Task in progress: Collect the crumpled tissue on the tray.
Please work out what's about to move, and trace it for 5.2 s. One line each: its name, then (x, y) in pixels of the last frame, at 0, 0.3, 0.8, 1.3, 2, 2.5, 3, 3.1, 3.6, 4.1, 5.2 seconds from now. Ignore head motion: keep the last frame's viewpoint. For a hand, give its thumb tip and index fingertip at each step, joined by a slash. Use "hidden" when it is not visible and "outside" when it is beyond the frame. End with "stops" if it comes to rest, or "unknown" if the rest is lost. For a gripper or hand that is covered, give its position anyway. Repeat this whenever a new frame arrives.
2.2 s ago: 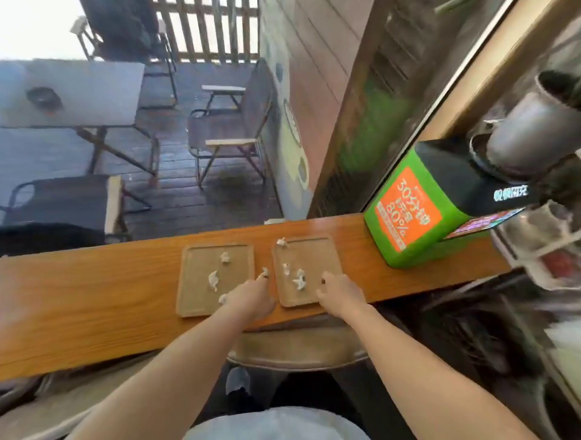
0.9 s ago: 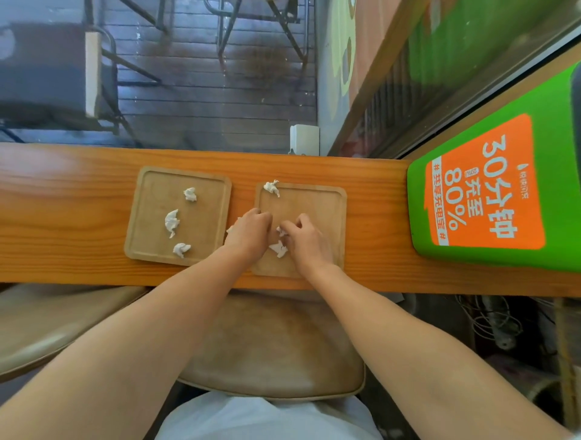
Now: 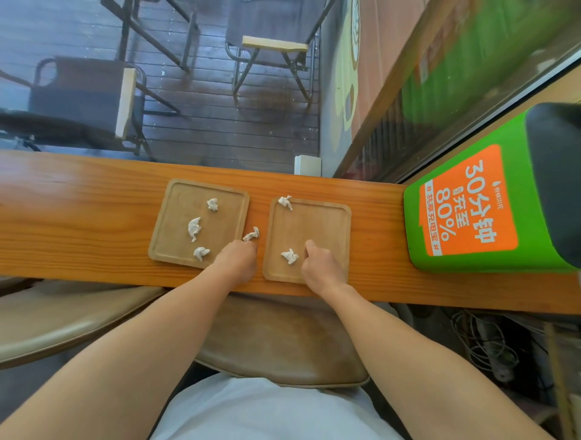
crumpled white tissue: (251, 235) (251, 235) (257, 242) (262, 248) hidden hidden hidden hidden hidden hidden hidden
left hand: (247, 257)/(251, 260) (255, 262)/(253, 242) (258, 247)/(255, 223) (250, 254)/(254, 245) (252, 262)/(251, 265) (241, 252)/(236, 263) (221, 249)/(210, 248) (215, 248)/(197, 237) (218, 248)/(199, 241) (215, 264)/(212, 266) (199, 235)/(192, 221)
right hand: (316, 259)/(308, 261) (302, 262)/(303, 269) (287, 263)/(293, 244) (290, 266)/(292, 255) (300, 262)/(302, 270) (300, 255)/(293, 253) (281, 211)/(285, 206) (280, 206)/(280, 196) (287, 209)/(289, 204) (287, 243)/(295, 252) (215, 211)/(211, 198)

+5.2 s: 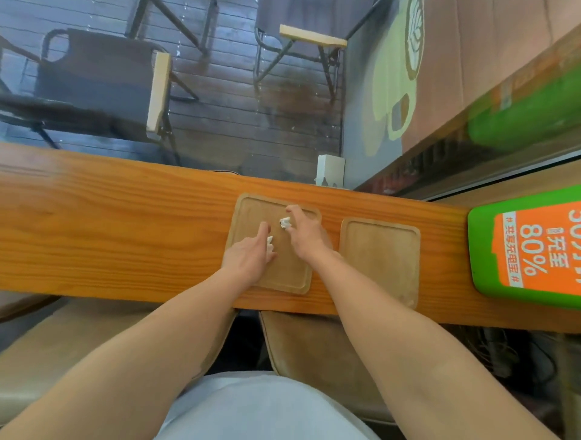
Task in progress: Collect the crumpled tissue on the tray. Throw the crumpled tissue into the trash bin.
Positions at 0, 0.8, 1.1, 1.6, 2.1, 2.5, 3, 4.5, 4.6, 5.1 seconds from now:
left hand: (273, 251)/(264, 235) (247, 242)/(245, 249) (273, 250)/(264, 260) outside/(490, 438) outside (473, 411)/(458, 400) (455, 366)/(444, 358) (406, 336)/(409, 327) (414, 339)/(417, 331) (496, 416)/(489, 405)
right hand: (291, 225)/(285, 211) (294, 254)/(294, 256) (299, 260)/(308, 275) outside outside outside (485, 406)/(485, 406) (428, 345)/(432, 336) (435, 351)/(436, 344) outside/(506, 435)

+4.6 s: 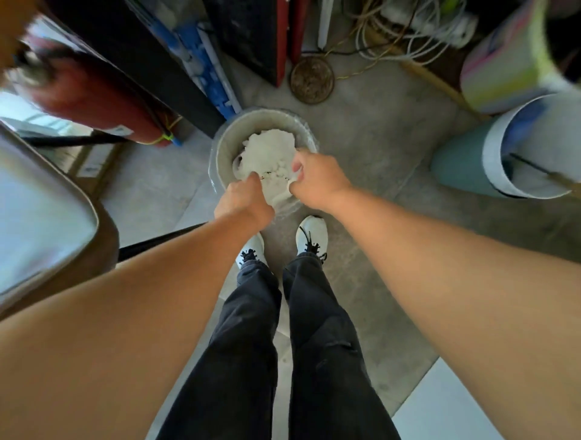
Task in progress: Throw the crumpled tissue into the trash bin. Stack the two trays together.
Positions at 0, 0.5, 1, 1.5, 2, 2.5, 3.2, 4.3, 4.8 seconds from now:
left hand: (255, 207)/(257, 186) (154, 413)/(117, 390) unknown
right hand: (296, 183)/(294, 169) (309, 405)/(322, 352) unknown

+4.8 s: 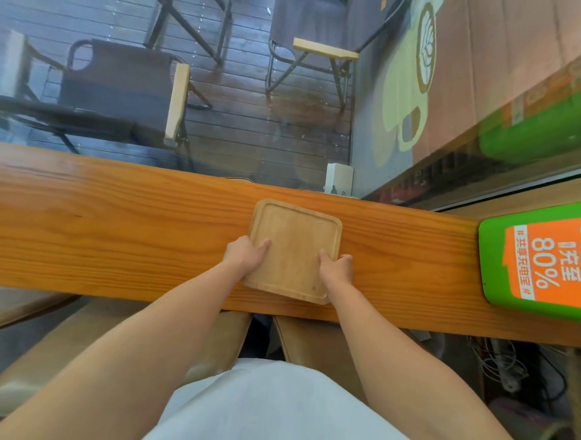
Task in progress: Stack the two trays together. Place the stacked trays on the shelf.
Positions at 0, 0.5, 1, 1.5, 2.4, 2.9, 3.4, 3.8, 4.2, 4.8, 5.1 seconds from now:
square wooden tray: (292, 250) (290, 246) (289, 250) (288, 249) (306, 250) (490, 365) outside outside outside outside outside
square wooden tray: hidden hidden hidden hidden (303, 257) (480, 371) outside outside outside outside outside
left hand: (269, 237)/(247, 245) (262, 238)/(245, 250) (257, 245)/(243, 249) (249, 245)/(240, 248) (278, 232)/(261, 239) (481, 351)/(433, 328) outside outside outside outside outside
right hand: (324, 250)/(338, 259) (322, 253)/(334, 249) (319, 259)/(334, 256) (325, 264)/(326, 265) (343, 255)/(345, 266) (537, 405)/(507, 383) outside outside outside outside outside

